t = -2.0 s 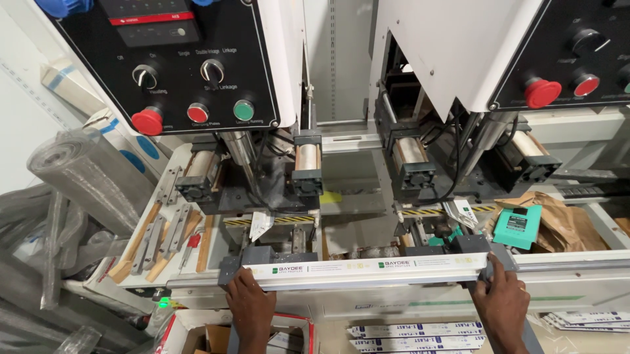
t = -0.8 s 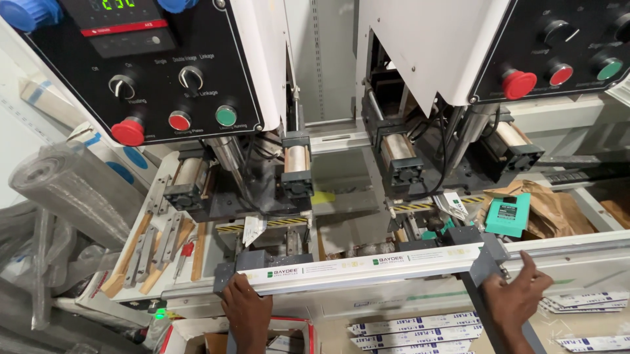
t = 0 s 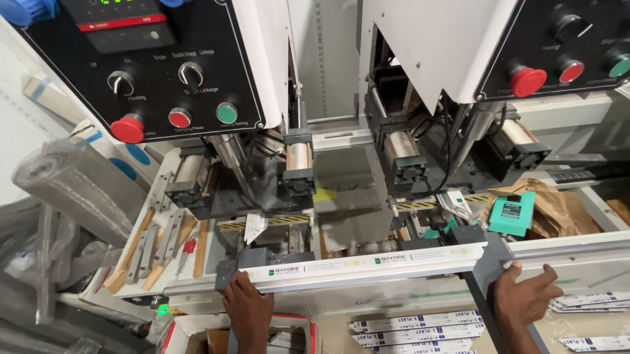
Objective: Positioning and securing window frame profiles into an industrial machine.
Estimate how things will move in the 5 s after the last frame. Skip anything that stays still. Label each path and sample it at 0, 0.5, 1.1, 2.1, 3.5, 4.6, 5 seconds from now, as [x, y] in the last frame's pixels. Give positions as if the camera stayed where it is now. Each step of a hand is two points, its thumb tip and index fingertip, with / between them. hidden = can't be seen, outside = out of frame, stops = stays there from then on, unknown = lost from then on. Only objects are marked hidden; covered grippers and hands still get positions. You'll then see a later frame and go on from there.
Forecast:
left hand: [267, 289]/[245, 275] [267, 288]/[245, 275] [265, 290]/[245, 276] [266, 289]/[245, 275] [269, 283]/[240, 273] [267, 290]/[241, 265] [269, 290]/[240, 263]
right hand: [515, 264]/[549, 270] [508, 263]/[530, 265] [508, 266]/[544, 269] [512, 268]/[549, 274] [516, 262]/[535, 256] [511, 257]/[523, 250] [508, 256]/[522, 252]

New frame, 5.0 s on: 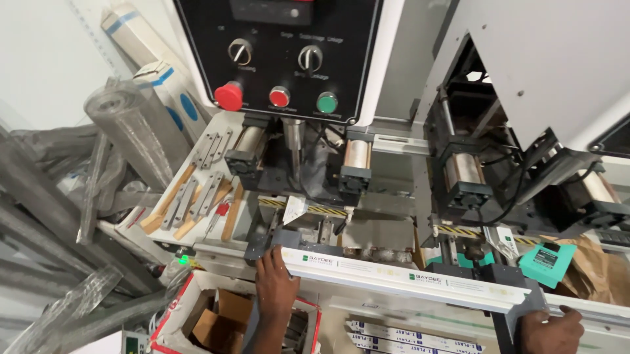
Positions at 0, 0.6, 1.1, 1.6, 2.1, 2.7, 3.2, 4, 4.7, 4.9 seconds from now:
long white window frame profile: [401, 279] [402, 279] [401, 280] [401, 280] [402, 279] [401, 275] [391, 263] stops
left hand: [297, 276]/[278, 243] [299, 276]/[279, 246] [299, 275]/[278, 247] [296, 273]/[280, 247] [298, 273]/[281, 249] [298, 275]/[282, 245] [297, 267]/[282, 240] [306, 263]/[295, 247] [299, 265]/[290, 253] [290, 263]/[289, 255]
right hand: [543, 315]/[560, 316] [542, 315]/[561, 318] [541, 313]/[563, 317] [543, 315]/[563, 318] [545, 315]/[564, 317] [540, 303]/[551, 300] [493, 278]/[503, 272] [382, 271]/[393, 250] stops

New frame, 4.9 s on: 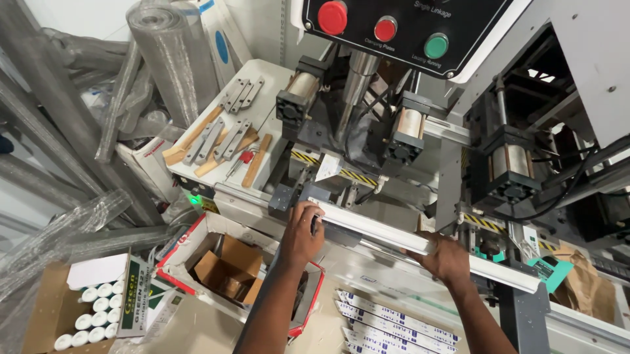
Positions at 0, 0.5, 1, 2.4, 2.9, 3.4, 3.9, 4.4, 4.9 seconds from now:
left hand: [319, 220]/[321, 213] [321, 216]/[319, 212] [311, 211]/[310, 209] [316, 218]/[318, 210] [315, 219]/[316, 212] [302, 217]/[305, 209] [301, 220]/[302, 205] [307, 211]/[307, 206] [298, 212]/[300, 207]

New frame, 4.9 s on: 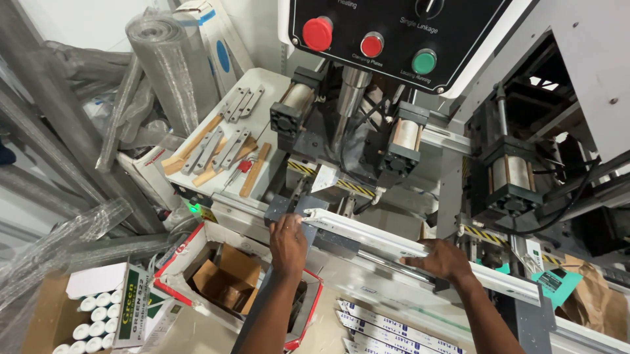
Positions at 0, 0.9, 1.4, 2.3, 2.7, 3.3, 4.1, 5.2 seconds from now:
left hand: [297, 223]/[299, 218] [296, 230]/[298, 210] [300, 231]/[301, 217] [300, 230]/[298, 215] [302, 229]/[304, 210] [306, 233]/[316, 213] [301, 229]/[295, 204] [301, 229]/[301, 213]

